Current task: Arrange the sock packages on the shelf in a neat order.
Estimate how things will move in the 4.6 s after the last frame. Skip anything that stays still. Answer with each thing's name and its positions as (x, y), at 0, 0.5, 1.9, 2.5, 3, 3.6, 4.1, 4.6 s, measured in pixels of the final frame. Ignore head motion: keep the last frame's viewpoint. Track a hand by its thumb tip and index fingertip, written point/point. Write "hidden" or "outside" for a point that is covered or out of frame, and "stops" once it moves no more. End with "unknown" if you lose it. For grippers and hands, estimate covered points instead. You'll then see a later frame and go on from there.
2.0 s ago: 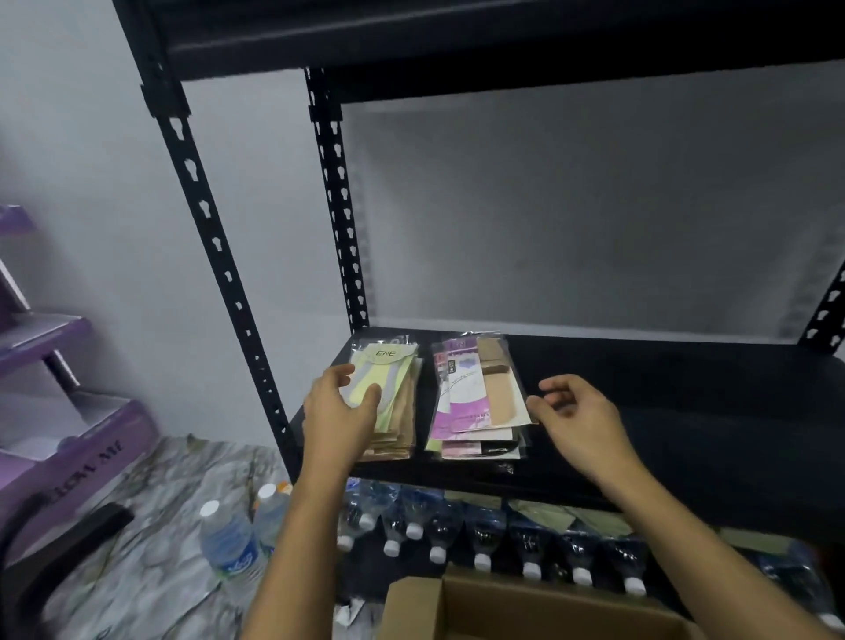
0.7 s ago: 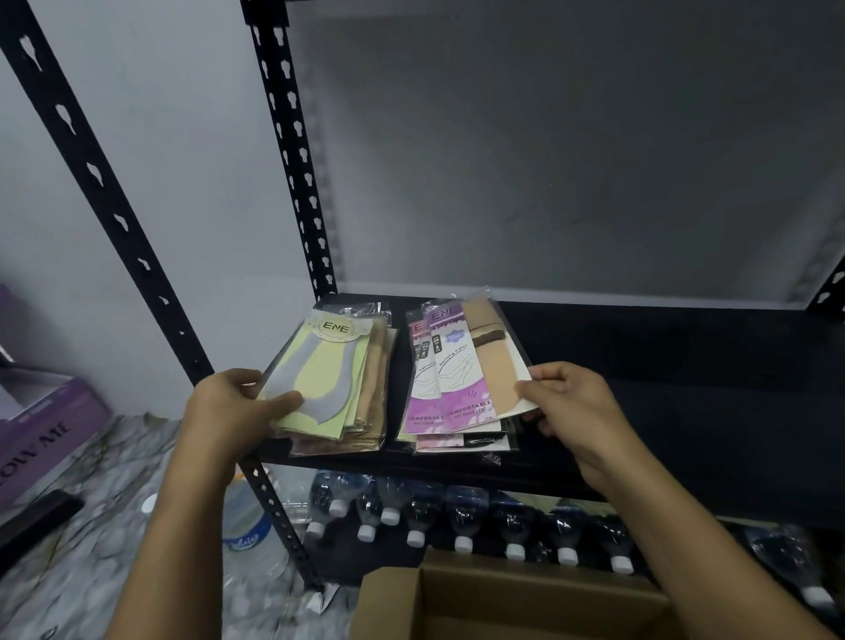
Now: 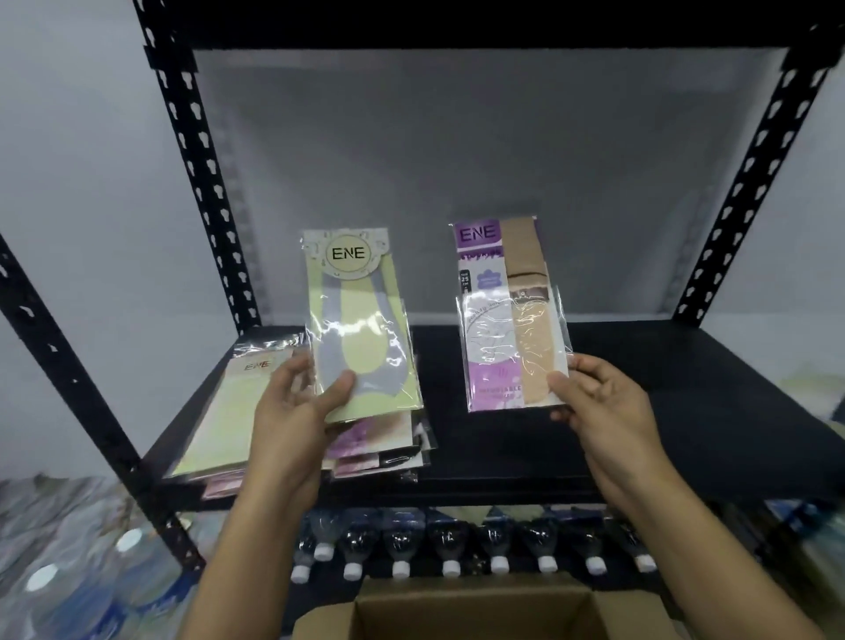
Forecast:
green package with gray liner socks: (359, 325) (500, 335) (580, 382) (577, 378) (574, 379) (604, 401) stops
purple package with beige socks: (510, 314) (665, 321) (720, 394) (721, 384) (723, 373) (722, 388) stops
left hand: (352, 382)/(332, 356) (499, 392)/(476, 362) (590, 421)/(574, 394) (589, 421)/(571, 395) (587, 419)/(565, 392) (641, 417)/(593, 413) (626, 404)/(582, 395) (433, 375)/(424, 358)
right hand: (550, 374)/(554, 359) (710, 393)/(720, 379) (798, 424)/(800, 415) (752, 387)/(752, 379) (720, 389)/(721, 379) (748, 413)/(750, 402) (724, 414)/(727, 402) (538, 384)/(543, 370)

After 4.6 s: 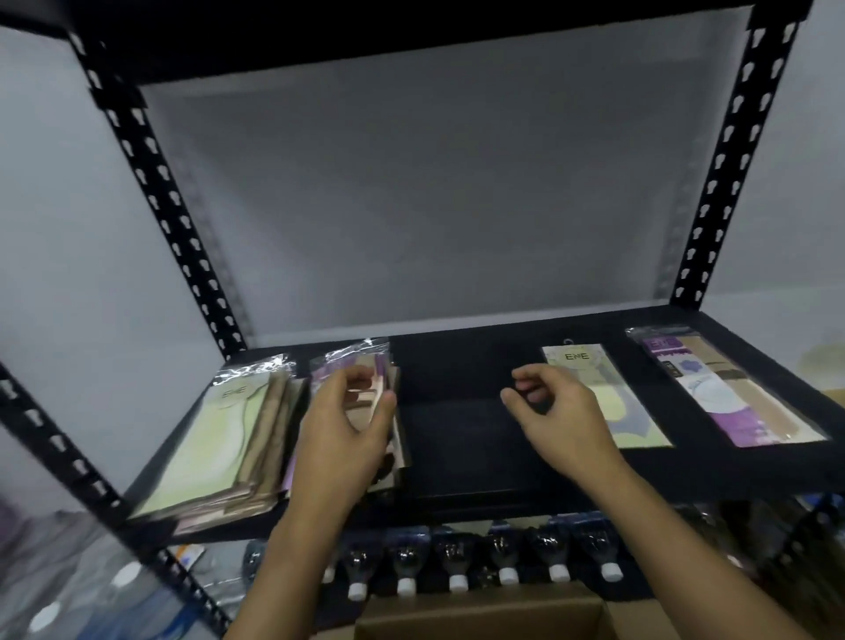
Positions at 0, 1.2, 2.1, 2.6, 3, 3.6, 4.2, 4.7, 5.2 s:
green package with white liner socks: (214, 439) (199, 448) (342, 353) (454, 343) (494, 347) (562, 381) (568, 383) (578, 378) (601, 384)
purple package with beige socks: (350, 383) (338, 421) (481, 338) (668, 325) (748, 344) (727, 369) (713, 379) stops
left hand: (390, 393)/(380, 375) (181, 469)/(152, 475) (323, 406)/(305, 388) (443, 392)/(425, 374) (485, 390)/(469, 371) (554, 412)/(539, 394) (561, 411)/(542, 394) (583, 399)/(560, 387) (612, 396)/(586, 387)
right hand: (506, 391)/(511, 375) (364, 434)/(371, 419) (512, 383)/(519, 351) (704, 372)/(716, 341) (792, 385)/(809, 358) (784, 377)/(770, 359) (762, 369)/(766, 361) (746, 393)/(750, 383) (752, 428)/(763, 411)

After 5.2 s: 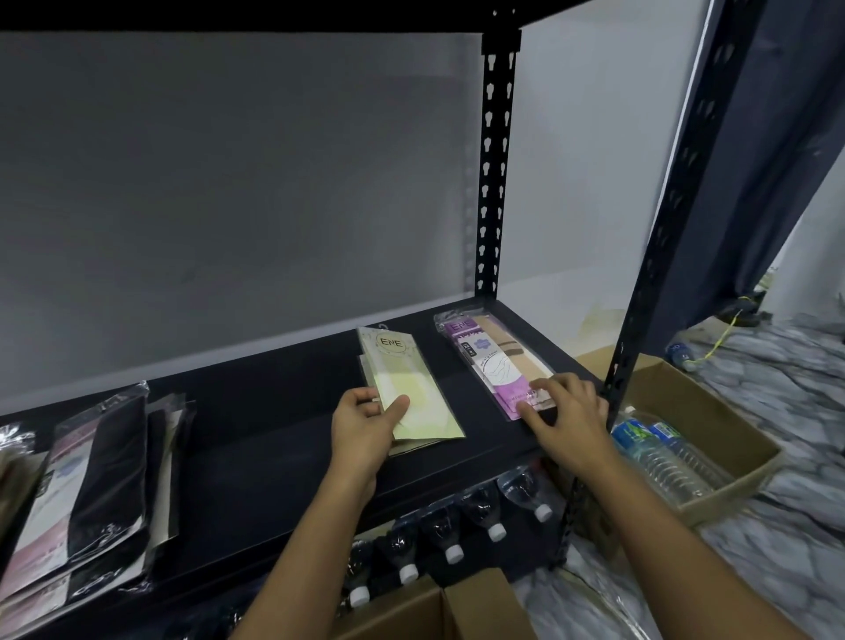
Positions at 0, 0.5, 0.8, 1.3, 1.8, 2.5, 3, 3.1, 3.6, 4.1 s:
pink package with beige stockings: outside outside outside outside outside outside outside outside outside (69, 392)
pink package with black stockings: (79, 488) (79, 488) (79, 488) (79, 488) (79, 488) (73, 488) (93, 483) (102, 479) (172, 400) (265, 342)
left hand: (405, 399)/(385, 393) (401, 408)/(363, 406) (395, 405)/(364, 402) (184, 437)/(154, 411) outside outside outside outside outside (46, 498)/(40, 475)
right hand: (521, 402)/(531, 383) (521, 401)/(530, 383) (521, 400)/(531, 381) (424, 374)/(435, 358) (159, 442)/(178, 419) (96, 503)/(138, 475) (129, 482)/(143, 457) (142, 479)/(151, 455) (218, 433)/(219, 410) (306, 400)/(310, 369)

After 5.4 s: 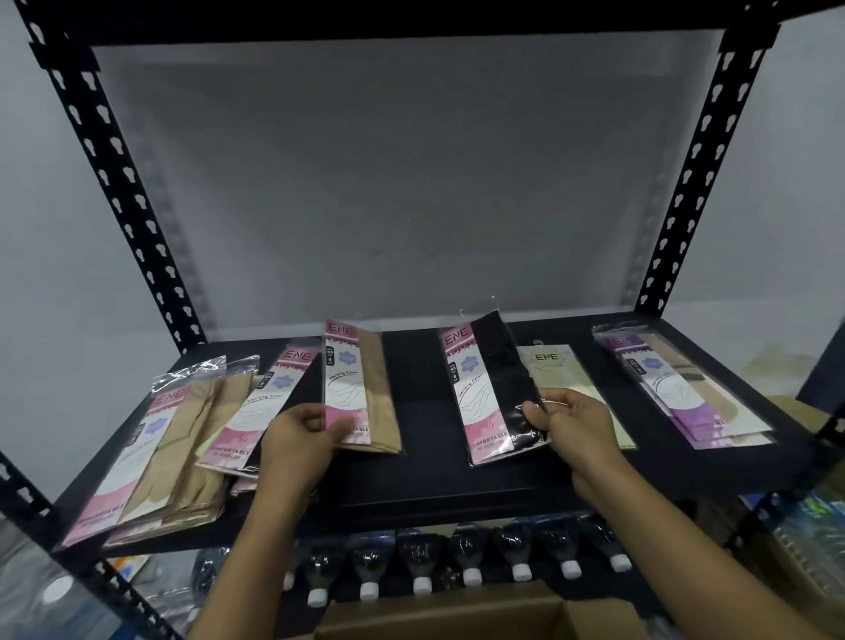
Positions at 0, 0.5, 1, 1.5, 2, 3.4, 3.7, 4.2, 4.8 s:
pink package with beige stockings: (359, 387) (382, 400) (391, 411) (393, 417) (386, 436) stops
pink package with black stockings: (492, 387) (473, 400) (473, 411) (472, 415) (443, 418) stops
pink package with beige stockings: (148, 455) (148, 455) (148, 455) (148, 455) (148, 455) (68, 467) (52, 412) (239, 328) (374, 319)
pink package with black stockings: (268, 409) (268, 409) (268, 409) (268, 409) (268, 409) (178, 426) (222, 376) (362, 309) (523, 297)
left hand: (357, 420)/(345, 414) (370, 435)/(361, 431) (368, 438)/(355, 450) (371, 445)/(361, 443) (372, 437)/(360, 433) (65, 515)/(59, 517) (71, 478)/(64, 471) (257, 413)/(248, 396) (359, 400)/(351, 387)
right hand: (521, 409)/(531, 395) (503, 413)/(515, 403) (507, 423)/(526, 415) (509, 428)/(520, 417) (509, 420)/(523, 411) (285, 427)/(317, 400) (331, 404)/(350, 370) (439, 384)/(449, 356) (549, 373)/(565, 343)

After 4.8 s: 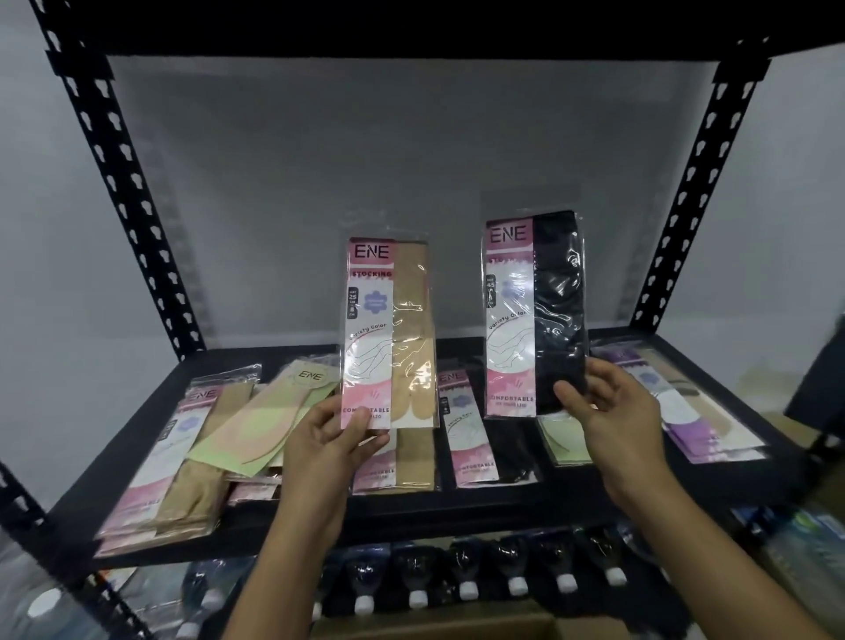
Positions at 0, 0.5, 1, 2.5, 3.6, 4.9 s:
pink package with beige stockings: (389, 333) (370, 333) (363, 334) (393, 422) (396, 427) (400, 455)
pink package with black stockings: (535, 314) (486, 404) (483, 415) (481, 417) (487, 436) (487, 436)
pink package with beige stockings: (182, 455) (182, 455) (182, 455) (182, 455) (182, 455) (155, 465)
left hand: (366, 411)/(358, 398) (348, 414)/(340, 401) (337, 414)/(329, 402) (372, 456)/(357, 472) (391, 453)/(374, 431) (120, 505)/(104, 516)
right hand: (553, 388)/(569, 358) (513, 434)/(529, 413) (511, 443)/(524, 417) (509, 444)/(512, 425) (512, 437)/(517, 421) (284, 457)/(331, 413)

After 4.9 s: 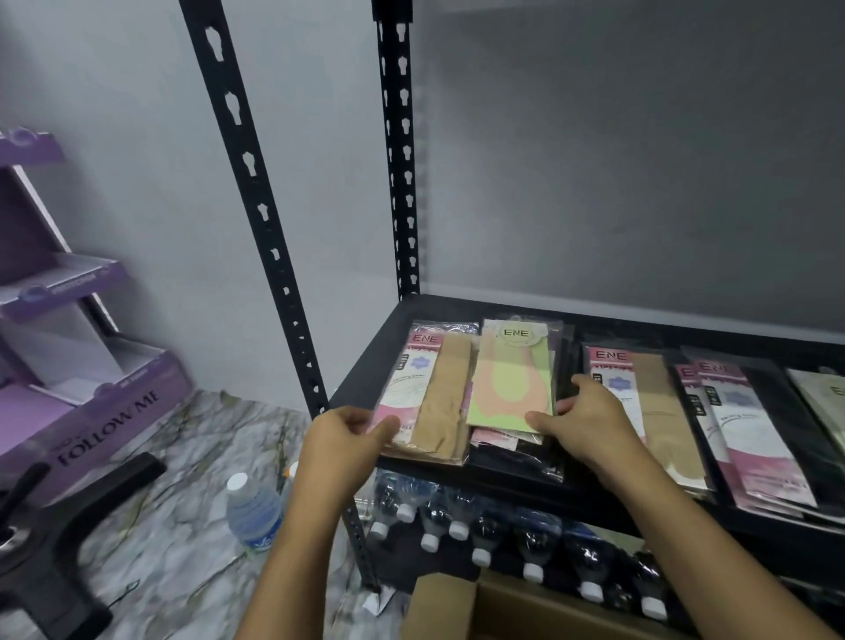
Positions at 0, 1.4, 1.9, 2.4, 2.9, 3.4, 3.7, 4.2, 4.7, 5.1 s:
pink package with beige stockings: (425, 389) (521, 277) (653, 290) (685, 304) (678, 301) (679, 304) (747, 323) (767, 333) (727, 329) (706, 336)
green package with peach liner socks: (511, 375) (690, 272) outside outside outside outside outside outside outside outside
left hand: (394, 416)/(379, 421) (512, 370)/(476, 340) (633, 394)/(606, 359) (668, 407)/(634, 371) (657, 405)/(626, 367) (659, 405)/(623, 366) (718, 426)/(690, 383) (738, 433)/(712, 390) (706, 424)/(679, 383) (677, 425)/(656, 388)
right hand: (526, 413)/(567, 380) (719, 378)/(733, 347) outside outside outside outside outside outside outside outside

